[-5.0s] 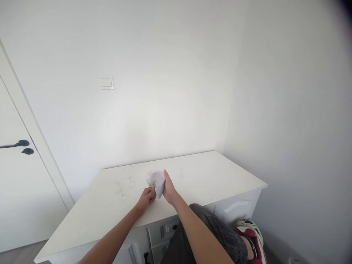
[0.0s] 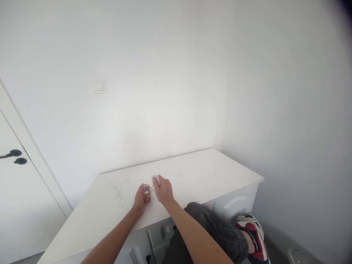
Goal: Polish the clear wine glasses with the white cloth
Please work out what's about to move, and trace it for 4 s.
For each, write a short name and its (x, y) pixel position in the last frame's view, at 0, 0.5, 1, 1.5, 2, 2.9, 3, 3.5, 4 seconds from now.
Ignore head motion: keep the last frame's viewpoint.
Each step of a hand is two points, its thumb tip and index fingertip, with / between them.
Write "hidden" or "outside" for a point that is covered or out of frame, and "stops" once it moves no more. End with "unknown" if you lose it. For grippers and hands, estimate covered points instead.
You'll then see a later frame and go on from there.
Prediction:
white cloth: (157, 182) (159, 184) (159, 181) (161, 183) (161, 184) (161, 186) (161, 185) (154, 184) (163, 185)
right hand: (156, 179)/(157, 186) (159, 176)/(160, 186) (160, 175)/(160, 182) (161, 174)/(161, 184) unknown

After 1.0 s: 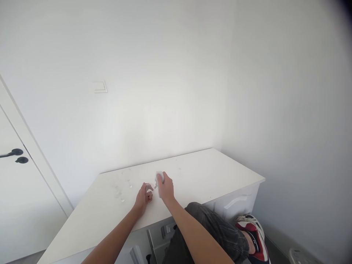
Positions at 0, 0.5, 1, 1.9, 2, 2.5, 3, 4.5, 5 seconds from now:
white cloth: (159, 180) (161, 183) (161, 184) (161, 186) (162, 185) (155, 183) (164, 184) (189, 178) (191, 180)
clear wine glass: (155, 187) (155, 188) (156, 183) (156, 187) (156, 187) (151, 188) (156, 186) (188, 170) (186, 165)
left hand: (146, 183)/(151, 188) (147, 183)/(151, 189) (144, 182)/(149, 187) (145, 183)/(151, 187) (145, 183)/(151, 187) (142, 182)/(146, 186) (146, 183)/(150, 185) (164, 198)/(163, 203) (164, 198)/(163, 203)

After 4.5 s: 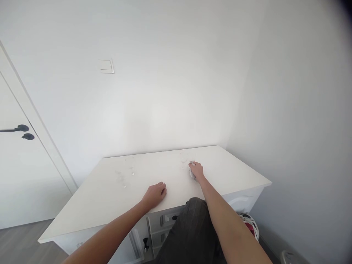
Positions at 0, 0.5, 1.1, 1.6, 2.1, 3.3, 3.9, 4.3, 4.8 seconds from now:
white cloth: (192, 172) (193, 174) (190, 180) (165, 176) (164, 176) (160, 178) (154, 178) (157, 178) (166, 170)
clear wine glass: (122, 180) (122, 180) (122, 180) (122, 180) (122, 180) (156, 179) (153, 180) (154, 180) (164, 172)
left hand: (166, 189)/(164, 194) (165, 189)/(164, 194) (165, 189)/(164, 194) (155, 188)/(155, 193) (113, 182)/(114, 180) (154, 179)/(151, 171) (151, 178)/(153, 174) (154, 180)/(154, 174) (156, 181)/(152, 171)
right hand: (191, 164)/(191, 163) (192, 167)/(195, 164) (184, 174)/(191, 168) (165, 170)/(165, 168) (163, 171)/(165, 169) (165, 171)/(164, 173) (153, 181)/(152, 167) (158, 173)/(156, 168) (168, 167)/(167, 165)

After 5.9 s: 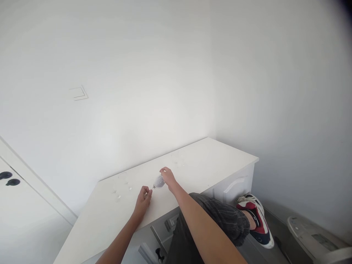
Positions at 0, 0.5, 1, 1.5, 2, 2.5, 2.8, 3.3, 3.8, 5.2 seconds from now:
right hand: (162, 173)/(160, 173) (163, 172)/(160, 171) (164, 171)/(161, 171) (164, 171)/(161, 171) (163, 172)/(161, 171) (162, 171)/(160, 170) (163, 172)/(160, 171) (163, 172)/(160, 171) (152, 179)/(151, 176) (158, 172)/(156, 171)

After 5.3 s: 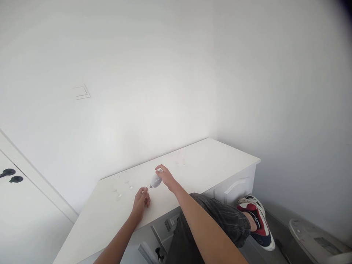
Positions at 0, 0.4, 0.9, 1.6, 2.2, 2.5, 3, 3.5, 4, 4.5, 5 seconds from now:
white cloth: (156, 180) (157, 179) (157, 180) (157, 181) (157, 182) (158, 182) (155, 182) (155, 183) (154, 182) (162, 173) (143, 183)
clear wine glass: (153, 183) (154, 183) (154, 184) (155, 185) (156, 187) (156, 187) (154, 187) (153, 187) (153, 187) (155, 184) (144, 186)
left hand: (147, 189)/(147, 195) (149, 189)/(147, 193) (149, 189)/(148, 198) (152, 193)/(148, 202) (156, 194)/(157, 197) (156, 194)/(157, 200) (151, 192)/(155, 198) (150, 192)/(154, 198) (150, 192)/(152, 196) (149, 191)/(152, 196) (147, 192)/(147, 194)
right hand: (157, 172)/(156, 171) (158, 171)/(157, 171) (157, 171)/(156, 171) (157, 172)/(158, 173) (156, 175)/(156, 175) (156, 174)/(156, 175) (153, 178)/(153, 175) (152, 176)/(148, 177) (150, 180)/(149, 177) (159, 166)/(159, 167) (148, 191)/(140, 189)

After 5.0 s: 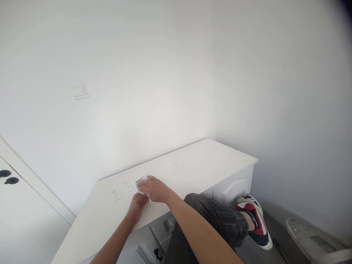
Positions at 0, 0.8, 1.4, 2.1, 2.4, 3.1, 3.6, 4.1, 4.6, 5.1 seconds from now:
white cloth: (141, 183) (152, 183) (155, 185) (145, 181) (152, 179) (144, 182) (153, 180) (145, 185) (144, 178) (151, 179)
clear wine glass: (143, 186) (150, 187) (151, 187) (145, 185) (152, 185) (146, 185) (153, 184) (144, 184) (143, 184) (152, 185)
left hand: (146, 192)/(146, 195) (151, 195)/(149, 201) (146, 192)/(146, 200) (146, 192)/(146, 199) (150, 193)/(152, 199) (147, 191)/(147, 198) (152, 194)/(151, 202) (146, 191)/(148, 192) (147, 194)/(146, 192) (152, 194)/(150, 203)
right hand: (147, 191)/(139, 190) (148, 190)/(147, 188) (153, 177)/(153, 180) (146, 191)/(140, 189) (150, 181)/(149, 181) (146, 186)/(140, 179) (153, 175)/(154, 181) (146, 183)/(144, 176) (140, 196)/(134, 191) (150, 177)/(151, 182)

